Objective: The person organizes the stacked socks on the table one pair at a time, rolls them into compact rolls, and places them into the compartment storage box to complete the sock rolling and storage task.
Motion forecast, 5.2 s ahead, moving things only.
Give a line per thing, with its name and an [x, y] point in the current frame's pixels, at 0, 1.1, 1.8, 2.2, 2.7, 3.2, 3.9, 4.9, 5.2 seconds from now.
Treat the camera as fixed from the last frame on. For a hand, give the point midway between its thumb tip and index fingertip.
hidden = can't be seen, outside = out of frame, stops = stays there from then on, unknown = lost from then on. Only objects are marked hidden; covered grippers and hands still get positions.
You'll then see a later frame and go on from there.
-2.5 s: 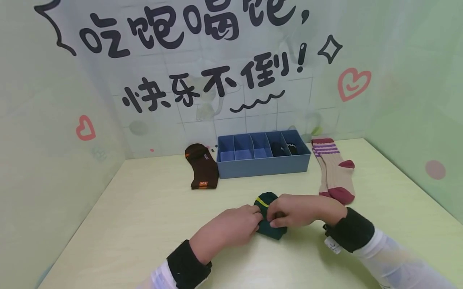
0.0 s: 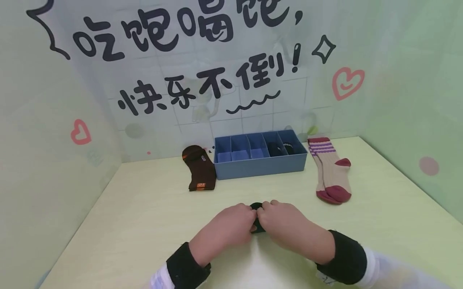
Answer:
dark green socks with yellow stripe: [258, 219] [262, 227] [262, 225] [260, 227] [267, 179] [257, 149] [254, 150] [259, 152] [259, 152]
brown socks with orange trim: [200, 168] [200, 168] [200, 168] [200, 168] [200, 168] [201, 177] [235, 199] [249, 211] [251, 224]
left hand: [248, 225] [251, 227] [251, 226] [249, 225] [222, 197] [211, 203] [246, 233] [233, 206] [230, 208]
right hand: [264, 220] [268, 225] [259, 221] [261, 226] [262, 178] [253, 145] [250, 152] [257, 244] [259, 267]

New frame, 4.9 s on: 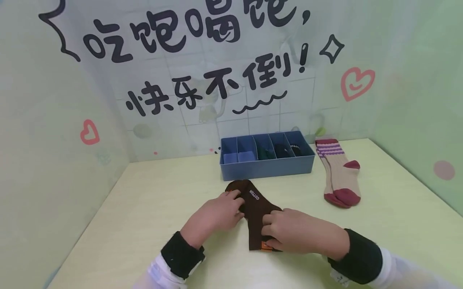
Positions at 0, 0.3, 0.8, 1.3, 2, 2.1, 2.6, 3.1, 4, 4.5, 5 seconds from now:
brown socks with orange trim: [256, 211] [258, 225] [261, 220] [263, 222] [264, 222] [264, 220] [262, 215] [260, 212] [258, 211] stops
left hand: [240, 206] [236, 208] [250, 250] [255, 268] [259, 260] [259, 258] [259, 247] [258, 245] [256, 242] stops
right hand: [264, 245] [266, 268] [269, 263] [274, 271] [276, 268] [277, 263] [279, 249] [275, 246] [273, 249] [271, 245] [272, 238]

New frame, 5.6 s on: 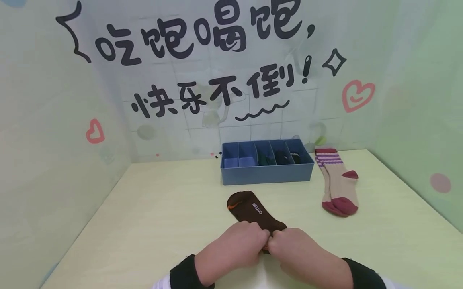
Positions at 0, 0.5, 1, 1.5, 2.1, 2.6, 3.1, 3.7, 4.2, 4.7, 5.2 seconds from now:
left hand: [253, 244] [251, 244] [253, 242] [253, 239] [256, 239] [257, 239] [256, 237] stops
right hand: [274, 248] [270, 250] [271, 240] [272, 241] [274, 242] [272, 241] [271, 239] [272, 235] [272, 231] stops

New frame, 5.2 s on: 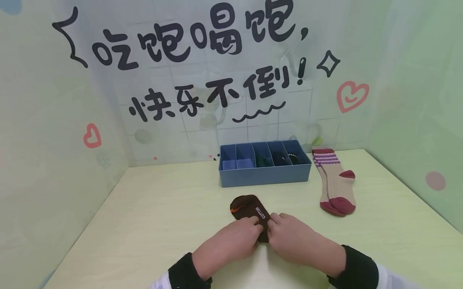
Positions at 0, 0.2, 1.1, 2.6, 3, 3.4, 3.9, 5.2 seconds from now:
brown socks with orange trim: [259, 216] [260, 218] [261, 220] [266, 227] [266, 228] [267, 228] [263, 225] [263, 227]
left hand: [253, 235] [253, 237] [256, 240] [262, 242] [261, 242] [260, 240] [258, 240] [256, 236]

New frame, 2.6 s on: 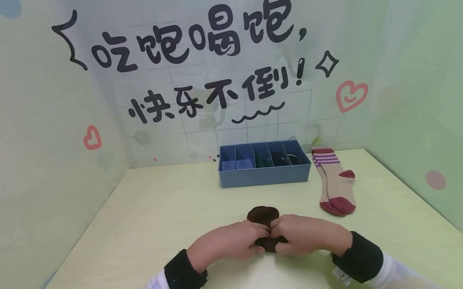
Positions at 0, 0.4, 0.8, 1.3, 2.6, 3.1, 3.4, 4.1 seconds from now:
left hand: [262, 242] [261, 243] [260, 241] [258, 240] [256, 237] [259, 232] [260, 236] [259, 240]

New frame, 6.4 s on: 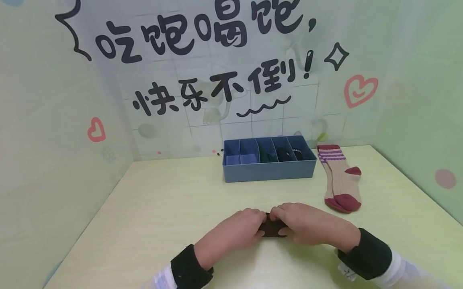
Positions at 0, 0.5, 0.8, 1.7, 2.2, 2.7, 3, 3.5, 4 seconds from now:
brown socks with orange trim: [272, 226] [274, 236] [273, 237] [271, 238] [260, 178] [250, 145] [251, 145] [254, 152] [253, 154]
left hand: [258, 228] [257, 232] [258, 232] [258, 229] [250, 163] [247, 135] [248, 138] [251, 154] [248, 148]
right hand: [272, 227] [272, 233] [272, 232] [268, 231] [259, 172] [251, 145] [245, 162] [258, 198] [325, 199]

